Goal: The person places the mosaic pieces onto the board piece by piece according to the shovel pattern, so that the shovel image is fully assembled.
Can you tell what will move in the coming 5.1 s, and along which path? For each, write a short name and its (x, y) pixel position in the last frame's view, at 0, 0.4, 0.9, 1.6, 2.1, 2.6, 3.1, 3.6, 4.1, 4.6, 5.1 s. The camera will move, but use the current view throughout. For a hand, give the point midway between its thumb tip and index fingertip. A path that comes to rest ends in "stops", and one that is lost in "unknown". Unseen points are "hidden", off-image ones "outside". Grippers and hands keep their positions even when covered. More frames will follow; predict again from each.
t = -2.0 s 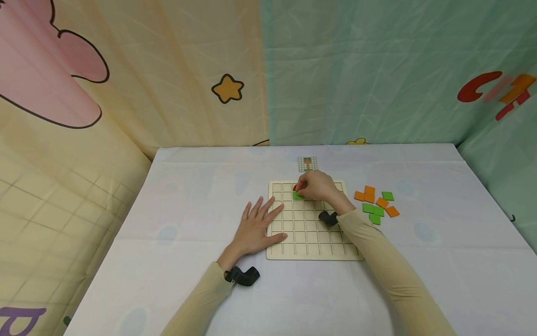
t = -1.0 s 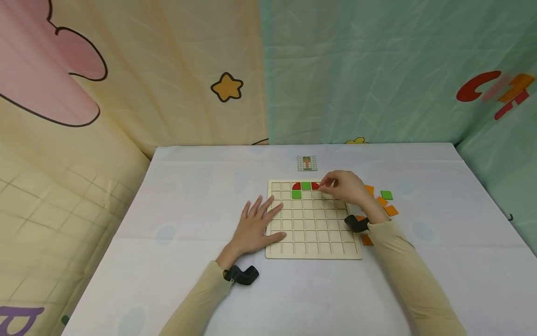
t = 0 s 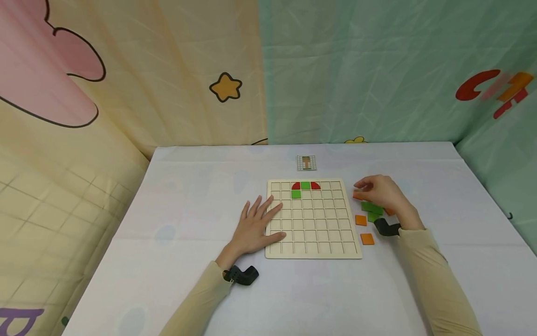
orange square tile: (358, 195) (358, 194) (358, 195) (358, 195) (355, 195) (345, 193) (331, 193) (318, 192) (309, 194) stops
right hand: (354, 192) (357, 194) (358, 196) (358, 194) (357, 194) (346, 192) (332, 192) (318, 190) (309, 192) stops

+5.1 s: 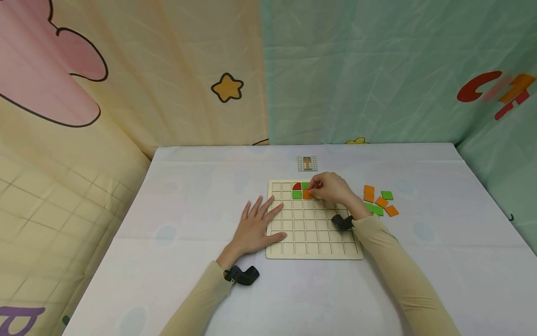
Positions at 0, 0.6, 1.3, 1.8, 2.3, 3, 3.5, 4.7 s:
green square tile: (387, 195) (387, 195) (387, 195) (387, 195) (387, 195) (388, 194) (389, 193) (380, 186)
right hand: (307, 192) (307, 192) (328, 186) (360, 184) (381, 190) (387, 196) (389, 196) (381, 187)

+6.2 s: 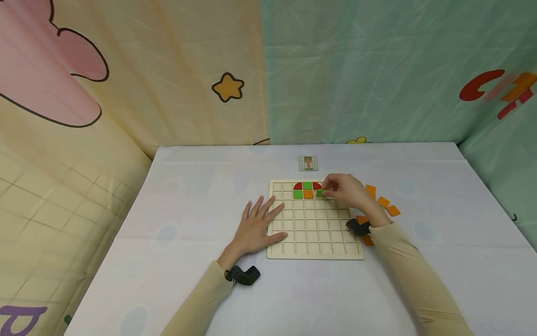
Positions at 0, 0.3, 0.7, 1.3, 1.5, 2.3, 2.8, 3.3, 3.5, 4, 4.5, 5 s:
right hand: (322, 193) (320, 193) (320, 194) (320, 192) (319, 192) (322, 190) (345, 187) (359, 190) (363, 189) (368, 188) stops

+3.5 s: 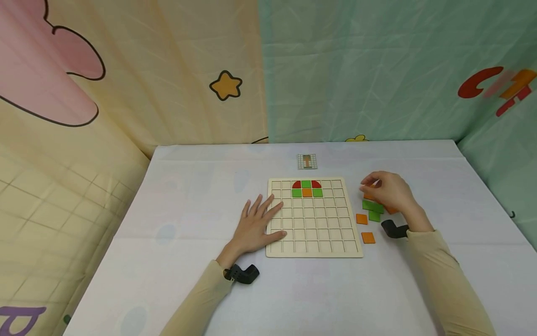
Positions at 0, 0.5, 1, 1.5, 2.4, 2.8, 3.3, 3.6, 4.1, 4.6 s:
orange square tile: (369, 187) (369, 187) (368, 187) (368, 187) (370, 185) (368, 185) (348, 184) (336, 187) (320, 191) (303, 196)
right hand: (362, 188) (367, 187) (367, 187) (368, 188) (371, 186) (369, 184) (348, 185) (336, 187) (317, 191) (302, 197)

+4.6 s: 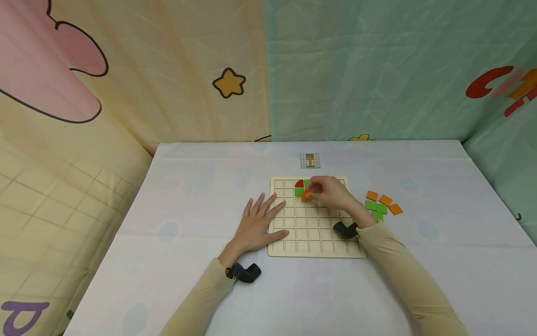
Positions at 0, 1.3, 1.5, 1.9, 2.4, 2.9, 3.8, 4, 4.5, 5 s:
right hand: (305, 196) (299, 200) (298, 201) (307, 197) (338, 191) (361, 192) (372, 197) stops

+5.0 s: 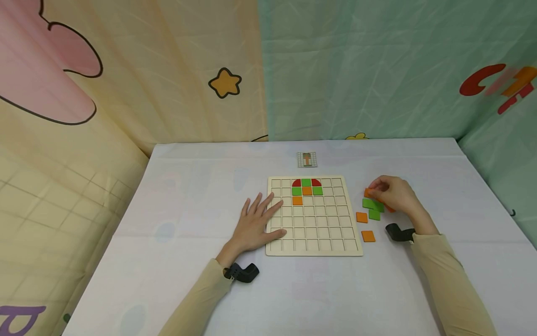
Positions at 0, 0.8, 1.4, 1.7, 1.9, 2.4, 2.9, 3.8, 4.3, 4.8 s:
orange square tile: (370, 192) (350, 191) (330, 195) (321, 196) (316, 198) (308, 200) stops
right hand: (369, 192) (350, 191) (328, 195) (318, 196) (314, 198) (307, 199) (307, 199) (315, 194) (347, 190) (373, 193)

